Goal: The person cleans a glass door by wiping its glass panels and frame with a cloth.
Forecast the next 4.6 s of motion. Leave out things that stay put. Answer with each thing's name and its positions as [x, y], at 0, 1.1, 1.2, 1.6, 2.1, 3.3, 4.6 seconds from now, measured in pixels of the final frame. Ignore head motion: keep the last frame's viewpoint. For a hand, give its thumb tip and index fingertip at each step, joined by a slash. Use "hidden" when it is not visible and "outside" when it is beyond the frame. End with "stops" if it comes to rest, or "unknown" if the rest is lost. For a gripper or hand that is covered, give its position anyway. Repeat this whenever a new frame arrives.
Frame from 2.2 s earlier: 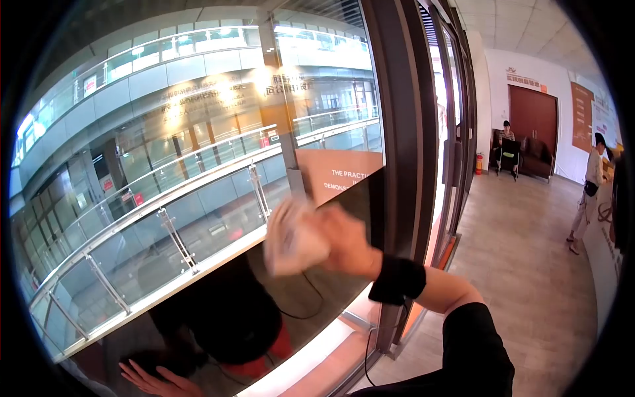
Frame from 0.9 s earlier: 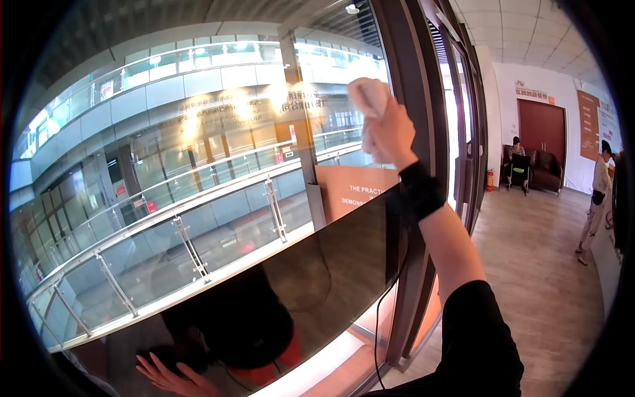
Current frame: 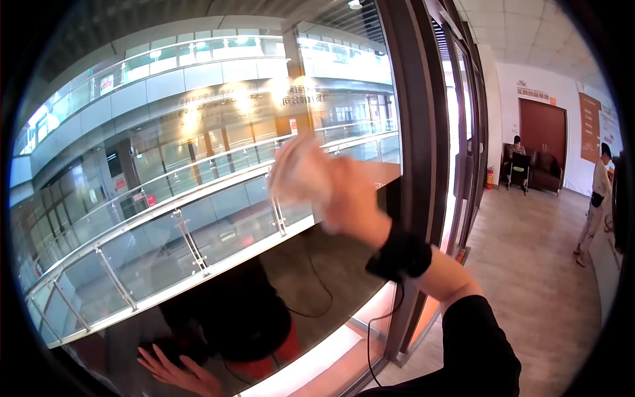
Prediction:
white cleaning cloth: [300, 174] [345, 247] [351, 242] [337, 234] [354, 193] [350, 60] [253, 202]
right hand: [324, 195]/[319, 152] [338, 260]/[339, 238] [348, 246]/[345, 230] [334, 249]/[348, 221] [351, 207]/[372, 175] [361, 82]/[363, 61] [289, 205]/[259, 195]

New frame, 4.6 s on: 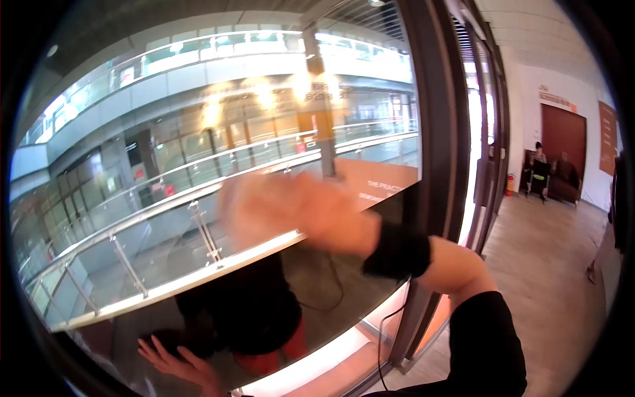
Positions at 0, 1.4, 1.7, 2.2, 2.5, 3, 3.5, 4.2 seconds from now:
white cleaning cloth: [254, 208] [151, 336] [97, 313] [190, 252] [101, 164] [62, 120] [154, 193] [262, 217]
left hand: [175, 347]/[152, 338] [198, 369]/[148, 348] [121, 325]/[80, 326] [198, 284]/[197, 256] [113, 214]/[104, 189] [75, 153]/[66, 112] [144, 241]/[150, 206] [270, 243]/[283, 216]
right hand: [293, 212]/[260, 202] [187, 359]/[148, 327] [237, 349]/[207, 323] [331, 261]/[334, 237] [340, 255]/[344, 232] [338, 272]/[340, 248] outside [301, 353]/[285, 362]

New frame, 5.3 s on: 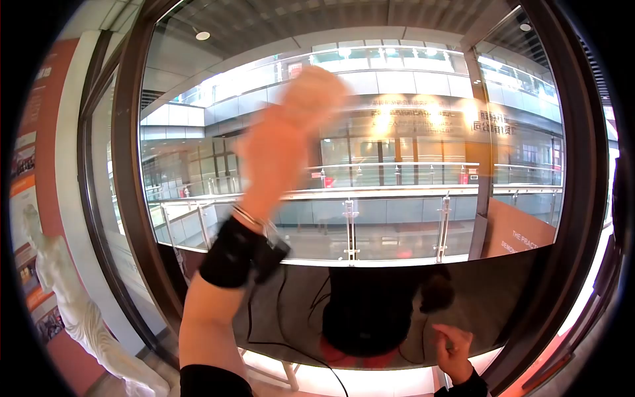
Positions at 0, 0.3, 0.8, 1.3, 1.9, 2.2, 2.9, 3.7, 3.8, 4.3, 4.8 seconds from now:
white cleaning cloth: [312, 99] [304, 135] [309, 254] [217, 177] [275, 168] [243, 211] [158, 179] [151, 187] [189, 224] [218, 157] [151, 220]
left hand: [292, 132]/[298, 111] [281, 166]/[288, 137] [302, 259]/[329, 247] [217, 208]/[215, 175] [262, 200]/[267, 170] [234, 237]/[240, 209] [162, 203]/[155, 179] [161, 209]/[147, 182] [188, 245]/[186, 220] [217, 187]/[216, 160] [159, 233]/[148, 217]
right hand: [441, 335]/[435, 329] [433, 321]/[438, 299] [424, 284]/[437, 256] [416, 279]/[423, 253] [416, 280]/[422, 255] [415, 280]/[422, 255] [415, 280]/[424, 255] [376, 317]/[390, 292] [374, 322]/[386, 298] [367, 333]/[377, 310] [375, 342]/[383, 320]

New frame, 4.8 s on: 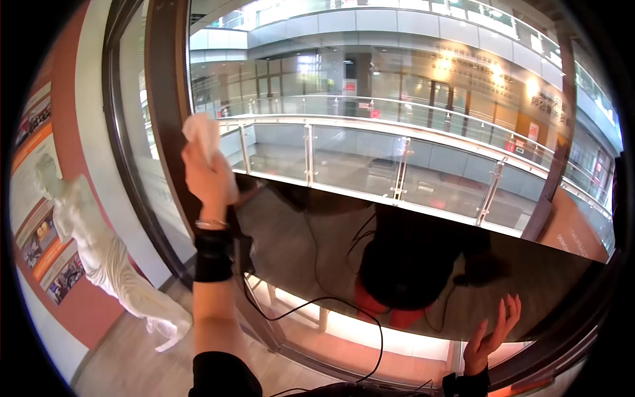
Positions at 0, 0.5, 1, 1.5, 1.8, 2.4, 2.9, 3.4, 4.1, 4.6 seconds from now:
white cleaning cloth: [204, 141] [225, 182] [317, 265] [279, 268] [230, 220] [305, 239] [384, 296] [370, 270] [356, 247] [563, 278]
left hand: [216, 158]/[199, 137] [229, 201]/[218, 174] [310, 280]/[319, 261] [290, 283]/[273, 263] [239, 234]/[220, 213] [297, 255]/[300, 231] [384, 308]/[403, 296] [362, 282]/[376, 268] [314, 285]/[309, 241] [326, 254]/[319, 226]
right hand: [486, 322]/[500, 301] [457, 317]/[468, 295] [450, 313]/[456, 294] [455, 322]/[461, 306] [450, 316]/[456, 300] [434, 319]/[435, 306] [433, 328]/[433, 314] [434, 329]/[438, 317] [362, 279]/[348, 260] [559, 292]/[579, 274]

